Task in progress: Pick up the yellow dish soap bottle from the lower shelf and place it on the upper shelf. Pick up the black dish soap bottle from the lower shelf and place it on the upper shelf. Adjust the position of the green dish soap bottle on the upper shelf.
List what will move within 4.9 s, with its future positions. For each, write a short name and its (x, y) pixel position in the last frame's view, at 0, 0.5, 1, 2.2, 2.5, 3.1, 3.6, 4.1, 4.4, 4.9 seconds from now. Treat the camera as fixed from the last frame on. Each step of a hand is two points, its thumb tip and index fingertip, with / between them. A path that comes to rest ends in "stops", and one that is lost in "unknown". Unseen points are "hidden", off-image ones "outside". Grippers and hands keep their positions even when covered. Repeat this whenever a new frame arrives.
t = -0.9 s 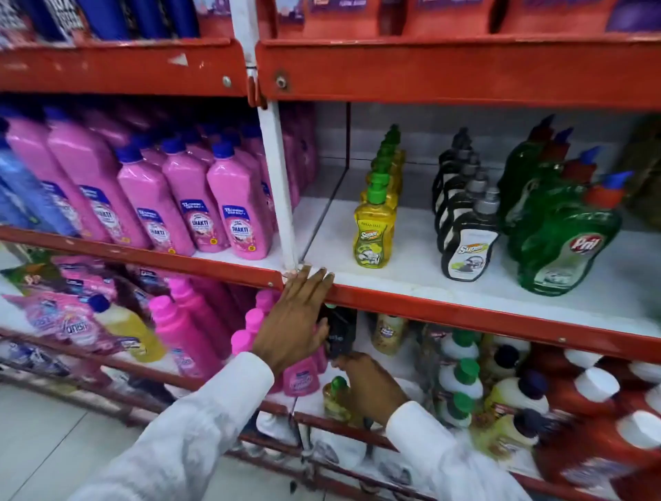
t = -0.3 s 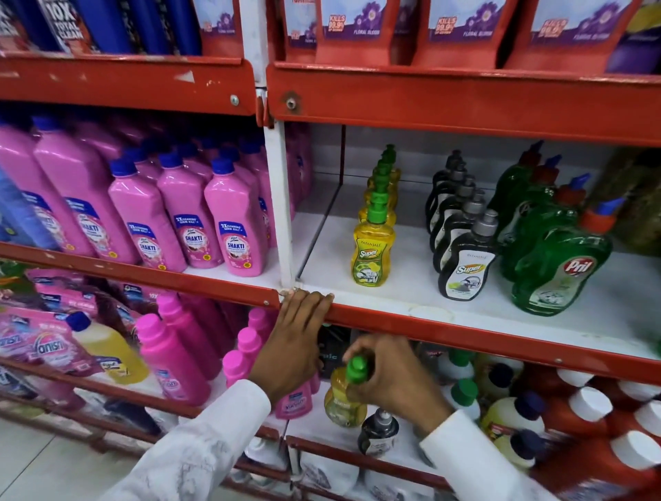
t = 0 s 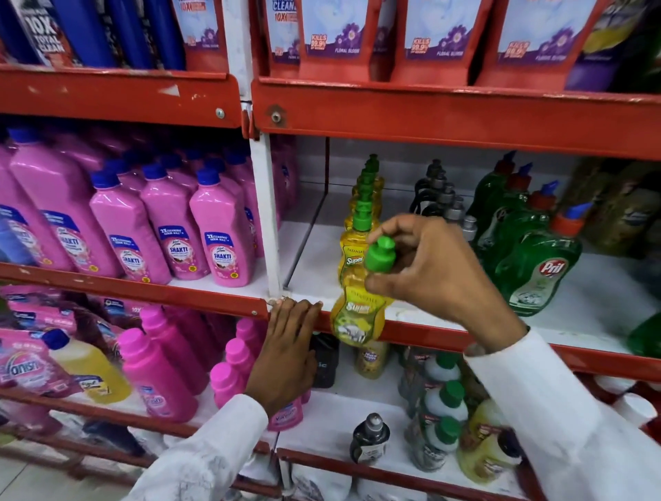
yellow dish soap bottle with green cap: (360, 302) (355, 278) stops
black dish soap bottle with grey cap: (370, 441) (370, 441) (370, 441) (476, 292) (461, 287) stops
green Pril dish soap bottle: (648, 337) (648, 337) (648, 337) (648, 337) (648, 337) (648, 337) outside outside (603, 290) (573, 297)
left hand: (311, 356)/(317, 306) (315, 361)/(315, 305) (337, 353)/(328, 311) (345, 350)/(329, 312) (347, 349)/(327, 312) (417, 361)/(416, 336) (486, 370)/(492, 338) (475, 369)/(479, 332) (485, 367)/(482, 331) (518, 342)/(505, 312)
right hand: (365, 286)/(367, 249) (348, 261)/(350, 233) (398, 296)/(402, 280) (477, 267)/(491, 240) (459, 265)/(470, 241) (496, 298)/(521, 264) (648, 323)/outside (627, 298)/outside (533, 286)/(593, 273) (560, 315)/(584, 291)

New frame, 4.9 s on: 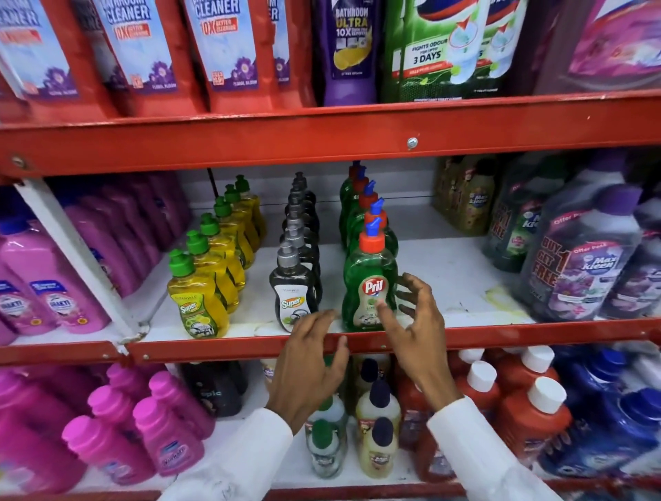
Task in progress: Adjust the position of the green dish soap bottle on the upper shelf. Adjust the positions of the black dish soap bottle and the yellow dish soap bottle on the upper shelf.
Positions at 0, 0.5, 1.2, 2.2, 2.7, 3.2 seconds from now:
left hand: (345, 336)/(337, 309) (363, 322)/(353, 297) (341, 312)/(342, 296) (292, 323)/(283, 302) (162, 330)/(171, 316) (191, 328)/(191, 303)
right hand: (377, 303)/(401, 277) (388, 314)/(394, 288) (401, 313)/(422, 294) (310, 319)/(311, 299) (244, 339)/(240, 319) (205, 323)/(211, 300)

